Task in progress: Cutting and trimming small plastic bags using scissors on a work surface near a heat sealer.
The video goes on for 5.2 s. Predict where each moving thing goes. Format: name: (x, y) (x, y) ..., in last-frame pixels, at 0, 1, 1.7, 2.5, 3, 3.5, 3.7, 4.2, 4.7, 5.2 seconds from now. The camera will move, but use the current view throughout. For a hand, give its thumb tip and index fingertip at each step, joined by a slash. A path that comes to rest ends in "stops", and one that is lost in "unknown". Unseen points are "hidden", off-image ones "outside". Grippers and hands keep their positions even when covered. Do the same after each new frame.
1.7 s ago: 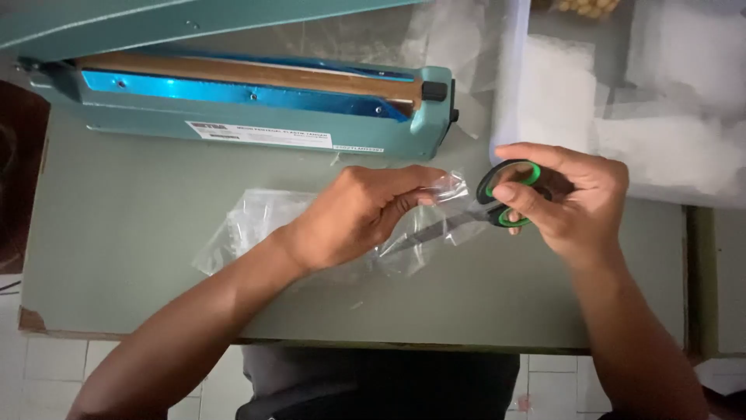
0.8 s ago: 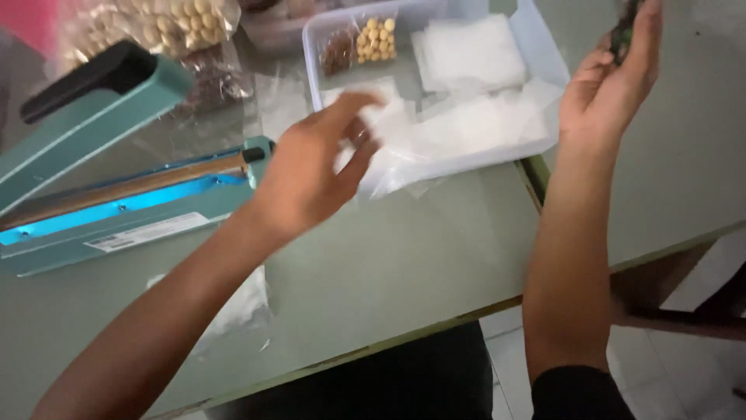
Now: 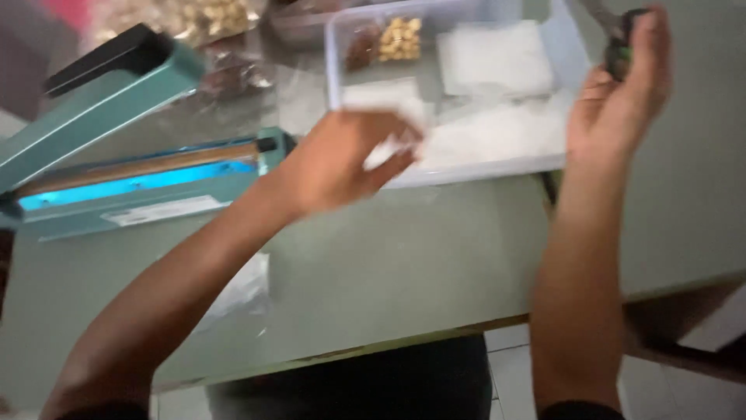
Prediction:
green and black scissors: (617, 35) (343, 198) (380, 155) (360, 180) (309, 218) (318, 222) (319, 226) (428, 130) (635, 28) (631, 29)
small clear plastic bag: hidden (214, 268) (255, 215) (261, 219) (267, 237) (270, 249) (267, 253) (263, 219) (409, 134) (489, 129)
left hand: (416, 154)/(419, 143) (236, 245)/(207, 222) (253, 202)/(269, 206) (265, 223)/(266, 214) (265, 222)/(300, 221) (271, 223)/(288, 201) (276, 227)/(290, 214) (246, 210)/(259, 224) (392, 97)/(382, 127) (516, 102)/(491, 105)
right hand: (647, 21)/(658, 10) (355, 169)/(361, 148) (393, 129)/(408, 116) (369, 163)/(388, 135) (311, 217)/(317, 181) (321, 204)/(325, 181) (322, 209)/(327, 185) (441, 106)/(460, 86) (675, 29)/(686, 18) (673, 22)/(678, 17)

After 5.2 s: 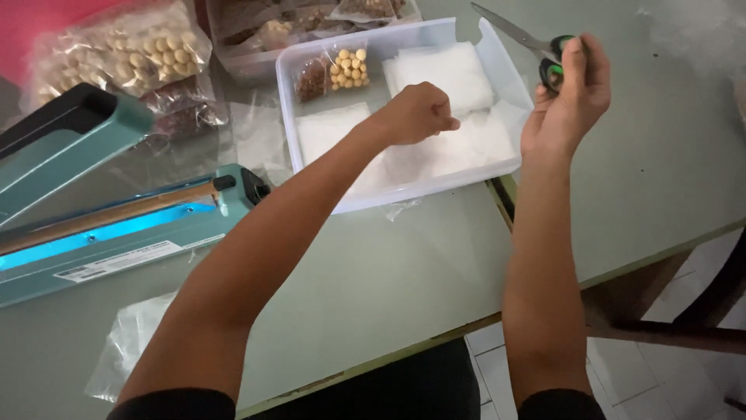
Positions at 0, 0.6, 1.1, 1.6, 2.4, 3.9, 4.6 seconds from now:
green and black scissors: (542, 52) (525, 60) (366, 142) (339, 152) (343, 161) (312, 184) (255, 238)
small clear plastic bag: hidden hidden (198, 317) (209, 261) (205, 282) (211, 245) (234, 265)
left hand: (457, 123)/(435, 127) (249, 279)/(249, 275) (182, 320)/(177, 319) (152, 257)/(192, 248) (176, 278)/(195, 283) (208, 242)/(208, 230) (219, 251)/(251, 247)
right hand: (573, 46)/(578, 40) (541, 46)/(552, 41) (375, 126)/(388, 94) (351, 129)/(349, 101) (354, 131)/(357, 107) (324, 159)/(334, 137) (260, 234)/(261, 203)

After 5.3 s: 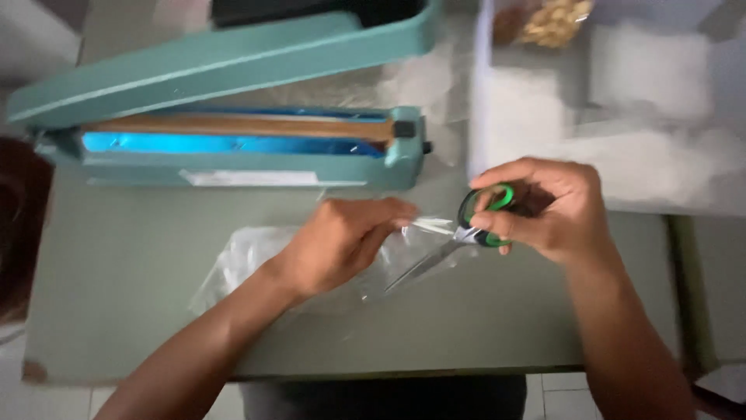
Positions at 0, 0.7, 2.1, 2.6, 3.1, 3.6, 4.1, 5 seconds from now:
green and black scissors: (459, 237) outside (609, 135) (557, 161) (538, 173) (479, 198) (428, 233) (520, 188)
small clear plastic bag: (414, 247) (617, 214) hidden hidden hidden hidden hidden hidden
small clear plastic bag: hidden hidden (328, 270) (343, 270) (357, 248) (349, 262) (334, 271) (382, 199)
left hand: (399, 222)/(415, 217) (635, 163)/(579, 187) (322, 274)/(326, 250) (334, 262)/(318, 243) (337, 234)/(349, 221) (335, 247)/(350, 249) (327, 260)/(344, 262) (391, 191)/(401, 180)
right hand: (473, 226)/(479, 184) outside (661, 118)/(681, 88) (600, 139)/(620, 110) (579, 144)/(595, 120) (501, 182)/(516, 153) (443, 221)/(446, 193) (550, 168)/(563, 133)

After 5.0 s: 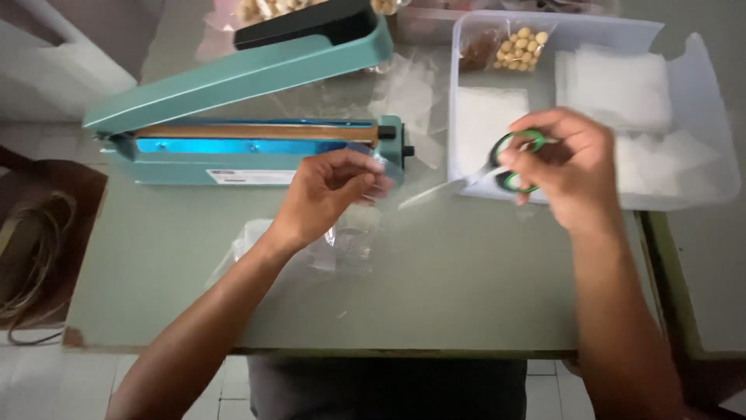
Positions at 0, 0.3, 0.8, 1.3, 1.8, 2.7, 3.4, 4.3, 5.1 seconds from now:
green and black scissors: (480, 176) (411, 211) (401, 217) (520, 153) (486, 169) (400, 216) (411, 206) outside (707, 96)
small clear plastic bag: (365, 187) (368, 184) (301, 181) (364, 191) (364, 202) (390, 240) (397, 240) (550, 156) hidden
left hand: (371, 179)/(380, 171) (366, 179)/(372, 172) (277, 164)/(283, 158) (357, 183)/(370, 185) (372, 202)/(373, 189) (385, 217)/(379, 236) (388, 223)/(399, 229) (586, 116)/(587, 138) (394, 229)/(396, 222)
right hand: (502, 157)/(511, 129) (425, 200)/(423, 179) (414, 204)/(415, 188) (558, 128)/(570, 113) (516, 144)/(529, 128) (405, 210)/(408, 189) (424, 193)/(432, 171) outside (745, 78)/outside

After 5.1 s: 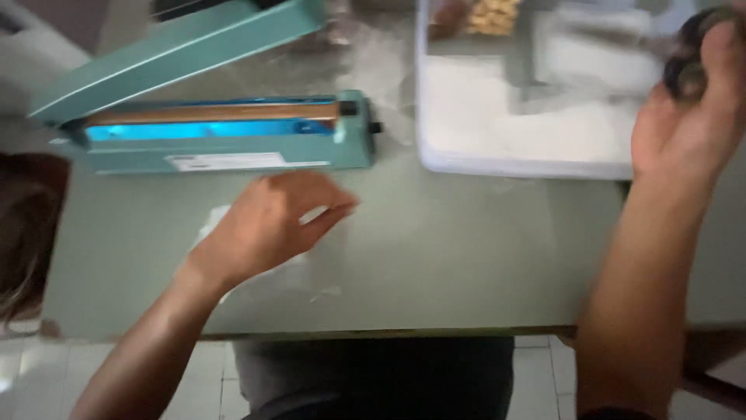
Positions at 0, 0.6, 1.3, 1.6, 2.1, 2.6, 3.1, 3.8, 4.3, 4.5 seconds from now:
green and black scissors: (682, 56) (427, 169) (450, 170) (378, 225) (367, 231) (362, 239) (365, 239) (464, 145) (441, 161) (413, 179)
small clear plastic bag: hidden (313, 239) (321, 176) (306, 165) (352, 188) (376, 203) (362, 204) (318, 182) (318, 185) (324, 204)
left hand: (350, 213)/(352, 206) (317, 251)/(323, 253) (321, 171)/(288, 172) (315, 159)/(282, 185) (304, 198)/(328, 152) (371, 212)/(366, 174) (346, 204)/(355, 189) (320, 170)/(320, 164) (327, 174)/(326, 162) (329, 179)/(356, 174)
right hand: (720, 33)/(737, 10) (448, 142)/(457, 122) (475, 137)/(486, 113) (378, 200)/(375, 159) (370, 195)/(366, 191) (368, 192)/(365, 206) (374, 197)/(363, 198) (505, 110)/(516, 94) (471, 130)/(486, 111) (432, 158)/(443, 128)

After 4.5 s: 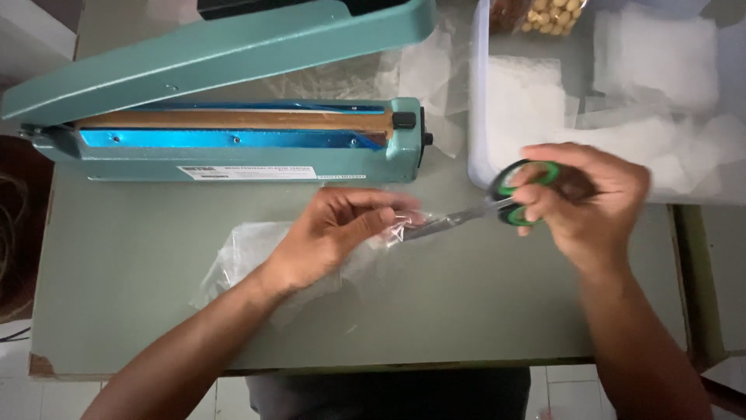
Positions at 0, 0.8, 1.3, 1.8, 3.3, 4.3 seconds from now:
green and black scissors: (484, 210) (433, 231) (433, 244) (415, 239) outside (538, 174)
small clear plastic bag: (385, 239) (397, 262) (399, 260) (394, 276) (632, 140) hidden
left hand: (395, 213)/(419, 203) (404, 234)/(438, 247) (372, 237)/(414, 219) (393, 237)/(431, 251) (659, 112)/(672, 116) (320, 290)/(319, 266)
right hand: (511, 189)/(524, 152) (454, 209)/(458, 186) (452, 232)/(447, 200) (438, 222)/(439, 193) outside (597, 153)/(613, 122)

